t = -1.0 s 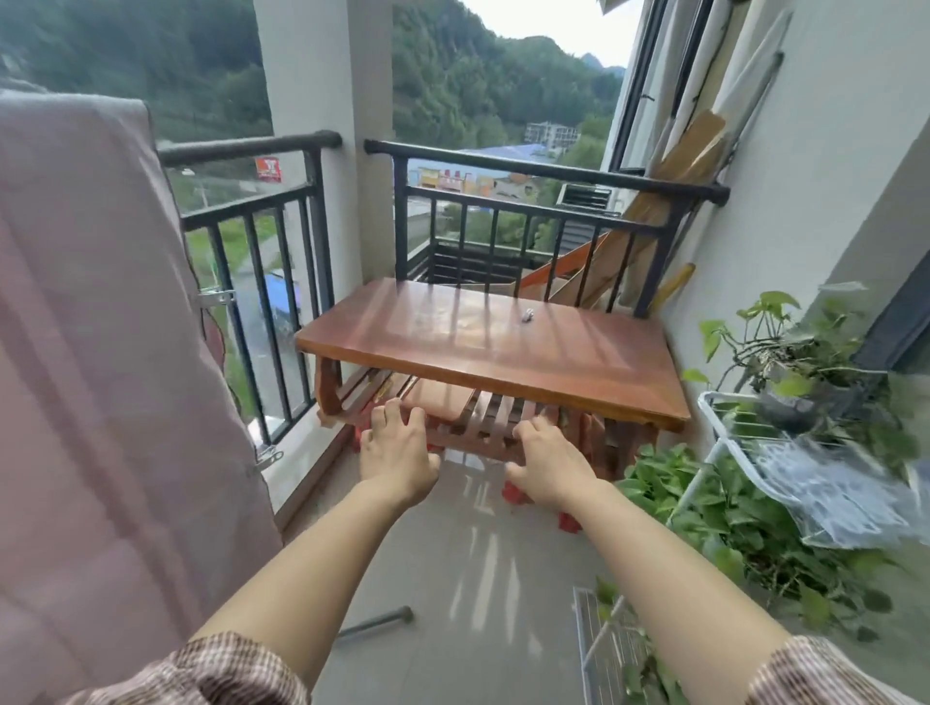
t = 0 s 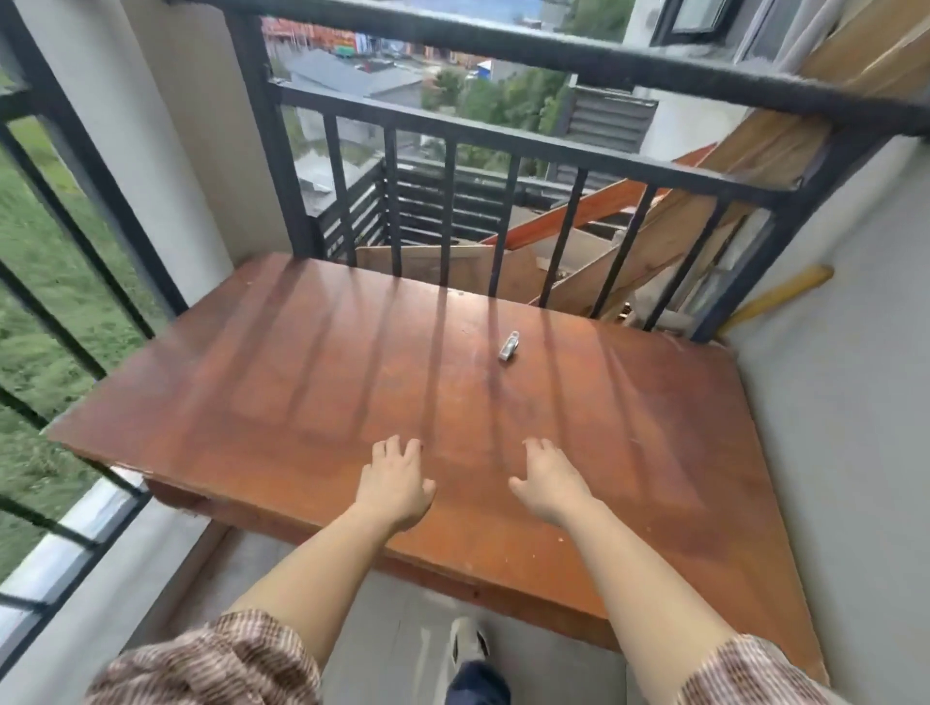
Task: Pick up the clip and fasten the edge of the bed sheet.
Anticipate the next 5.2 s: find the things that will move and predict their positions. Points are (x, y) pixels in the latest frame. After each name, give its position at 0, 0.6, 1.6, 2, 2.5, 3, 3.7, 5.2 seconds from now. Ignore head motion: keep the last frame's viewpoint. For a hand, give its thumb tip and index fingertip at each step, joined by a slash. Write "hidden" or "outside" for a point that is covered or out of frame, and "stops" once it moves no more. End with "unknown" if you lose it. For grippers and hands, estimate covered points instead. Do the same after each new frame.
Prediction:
silver metal clip: (509, 346) (508, 347) (397, 437) outside hidden hidden hidden hidden
left hand: (427, 475)/(416, 443) (448, 421)/(422, 394) (351, 493)/(322, 469) outside unknown
right hand: (513, 476)/(527, 446) (531, 359)/(512, 335) (394, 443)/(409, 443) outside unknown

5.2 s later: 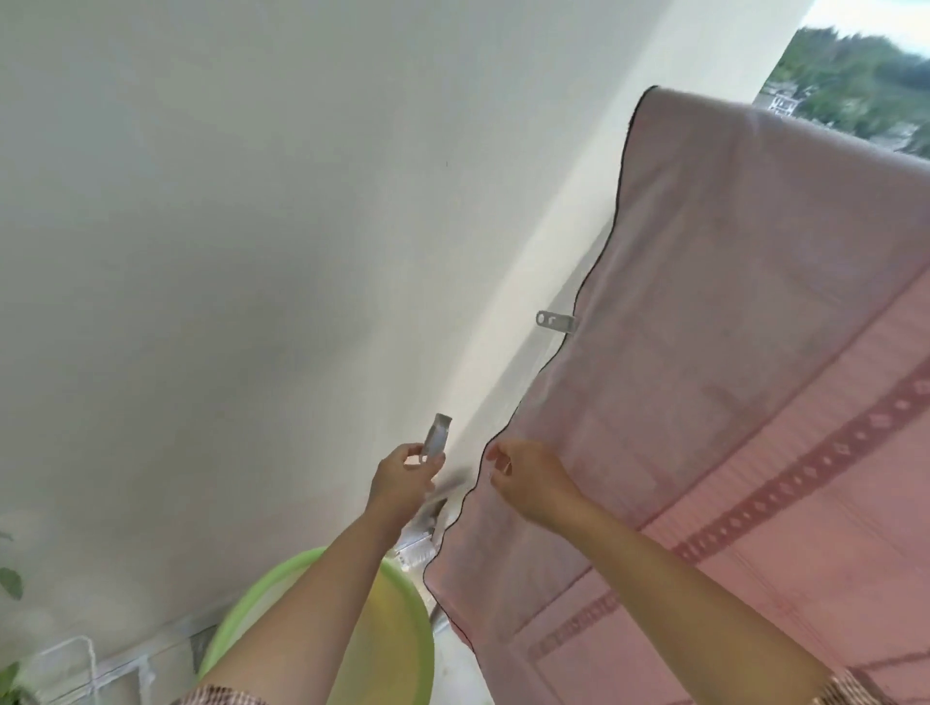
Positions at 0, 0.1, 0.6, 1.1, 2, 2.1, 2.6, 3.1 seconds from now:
silver metal clip: (436, 438) (427, 428) (477, 436) (486, 474) (465, 457) (459, 454) (479, 476) (473, 483)
pink patterned bed sheet: (727, 392) (715, 384) (679, 415) (654, 445) (597, 465) (597, 470) (601, 473) (612, 465)
left hand: (442, 453)/(433, 453) (437, 439)/(431, 443) (482, 443)/(483, 448) (488, 484)/(490, 492) (464, 466)/(462, 462) (455, 470)/(452, 458) (469, 480)/(468, 476) (459, 479)/(463, 476)
right hand: (496, 466)/(485, 457) (489, 454)/(476, 449) (513, 401)/(510, 411) (518, 431)/(512, 430) (513, 429)/(499, 423) (515, 429)/(500, 427) (508, 428)/(491, 426) (515, 425)/(491, 427)

